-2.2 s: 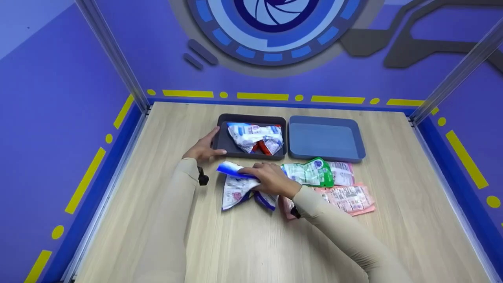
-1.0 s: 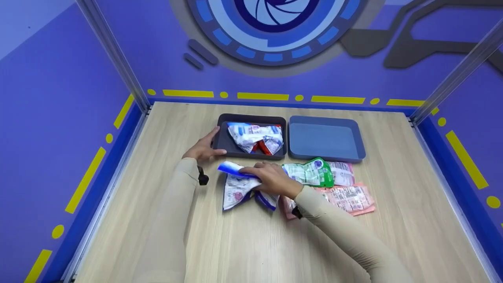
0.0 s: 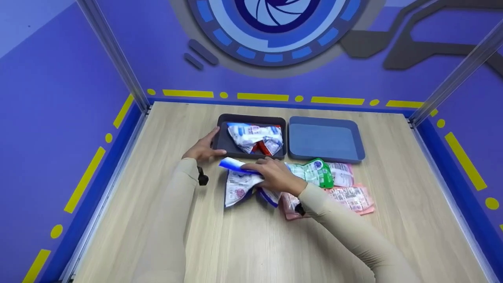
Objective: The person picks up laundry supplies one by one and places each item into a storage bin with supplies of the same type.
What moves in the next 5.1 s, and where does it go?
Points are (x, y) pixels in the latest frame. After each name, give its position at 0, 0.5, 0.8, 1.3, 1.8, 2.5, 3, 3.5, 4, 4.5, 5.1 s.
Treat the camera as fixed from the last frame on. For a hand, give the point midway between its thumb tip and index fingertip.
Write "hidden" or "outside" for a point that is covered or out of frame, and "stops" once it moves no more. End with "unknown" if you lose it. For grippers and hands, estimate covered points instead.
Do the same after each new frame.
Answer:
blue and white detergent bag: (251, 179) (253, 177) (254, 176) (254, 176) (255, 174) (256, 171) (257, 167) (257, 163) (256, 158) (258, 150) (258, 144)
right hand: (250, 180) (251, 177) (252, 176) (253, 175) (254, 173) (255, 170) (256, 167) (255, 163) (255, 157) (256, 149) (257, 142)

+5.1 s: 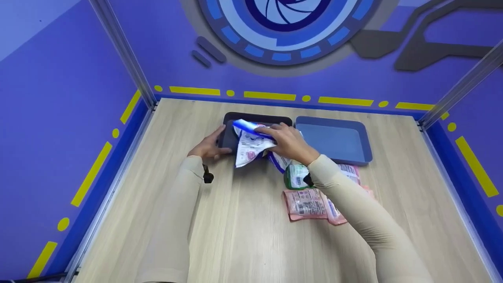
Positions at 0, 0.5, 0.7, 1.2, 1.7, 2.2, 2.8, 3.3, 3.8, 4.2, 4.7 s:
blue and white detergent bag: (264, 144) (264, 138) (264, 137) (264, 135) (264, 133) (264, 132) (265, 130) (265, 129) stops
right hand: (263, 142) (263, 137) (262, 136) (262, 133) (261, 131) (261, 130) (263, 127) (262, 126) stops

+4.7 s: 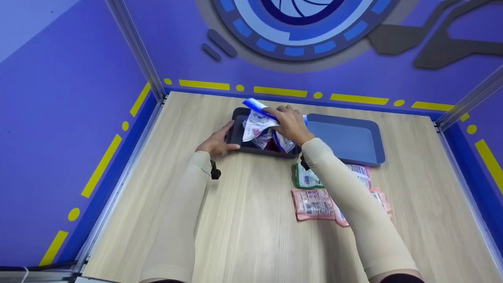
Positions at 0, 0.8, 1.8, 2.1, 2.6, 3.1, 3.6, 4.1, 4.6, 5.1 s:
right hand: (269, 121) (266, 124) (267, 127) (267, 128) (267, 128) (265, 129) (268, 129) (273, 132) (281, 139) (292, 152)

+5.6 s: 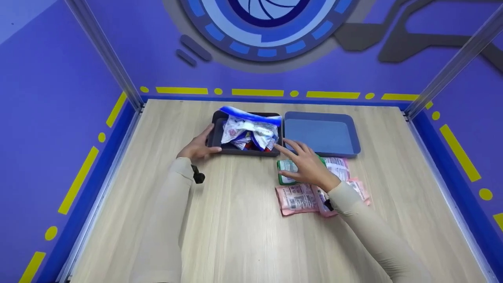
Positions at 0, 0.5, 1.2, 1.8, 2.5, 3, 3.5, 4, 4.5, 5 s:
right hand: (280, 162) (287, 174) (292, 182) (296, 185) (297, 190) (297, 194) (294, 200) stops

